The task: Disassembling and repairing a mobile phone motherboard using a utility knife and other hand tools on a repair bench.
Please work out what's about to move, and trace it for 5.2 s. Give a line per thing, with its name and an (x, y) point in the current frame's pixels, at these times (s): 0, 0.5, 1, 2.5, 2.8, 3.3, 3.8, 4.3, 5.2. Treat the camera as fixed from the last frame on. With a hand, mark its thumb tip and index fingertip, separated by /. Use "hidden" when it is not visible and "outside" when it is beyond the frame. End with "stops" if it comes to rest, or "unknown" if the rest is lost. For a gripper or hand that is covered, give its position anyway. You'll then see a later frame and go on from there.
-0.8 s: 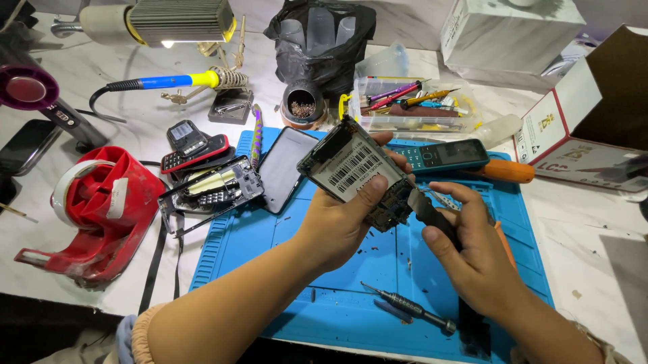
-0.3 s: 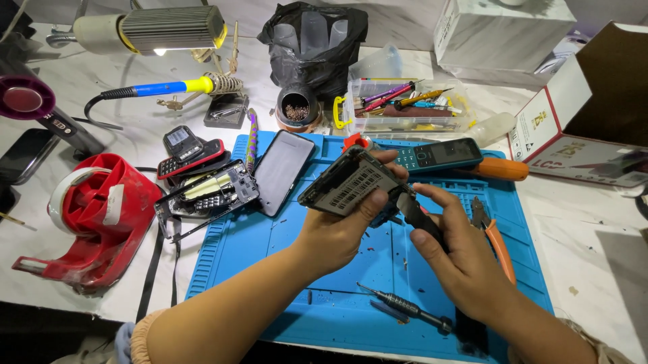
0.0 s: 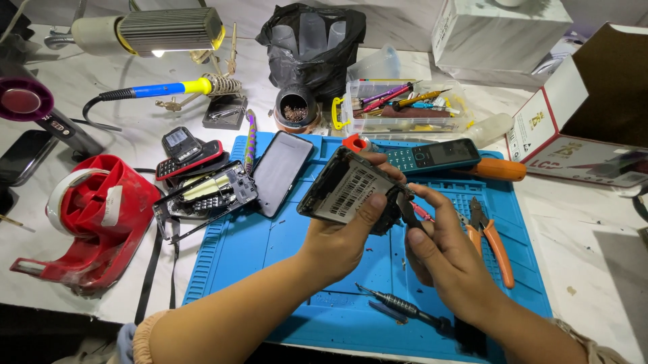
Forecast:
opened phone body with motherboard and barcode label: (353, 192) (351, 199) (347, 191) (354, 199) (355, 200) (349, 198) (353, 195) (355, 203) (374, 215)
black-handled utility knife: (415, 222) (414, 212) (434, 207) (417, 219) (411, 216) (403, 215) (422, 223) (427, 226) (468, 202)
left hand: (379, 196)/(383, 161) (378, 203)/(366, 169) (370, 189)/(358, 157) (382, 203)/(379, 167) (380, 203)/(375, 169) (373, 202)/(362, 172) (378, 199)/(369, 169) (384, 208)/(375, 174) (399, 220)/(396, 185)
right hand: (412, 231)/(404, 189) (406, 221)/(404, 200) (418, 219)/(421, 198) (417, 235)/(416, 183) (416, 232)/(407, 188) (408, 229)/(404, 190) (418, 232)/(405, 187) (416, 235)/(408, 189) (463, 203)/(452, 166)

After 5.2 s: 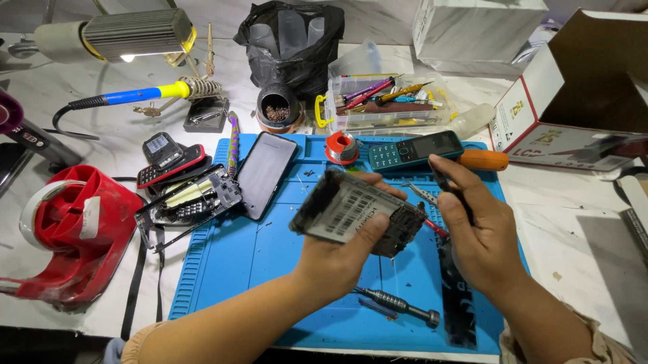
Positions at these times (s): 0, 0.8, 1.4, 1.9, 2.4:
opened phone body with motherboard and barcode label: (357, 212) (341, 196) (371, 198) (387, 131) (397, 153)
black-handled utility knife: (453, 195) (402, 219) (394, 233) (386, 246) (386, 246)
left hand: (382, 217)/(379, 182) (344, 169)/(334, 158) (345, 162)/(352, 158) (206, 99)/(199, 105) (165, 85)/(142, 95)
right hand: (447, 196)/(436, 160) (405, 220)/(405, 233) (388, 215)/(355, 199) (420, 118)/(365, 104) (384, 145)/(380, 118)

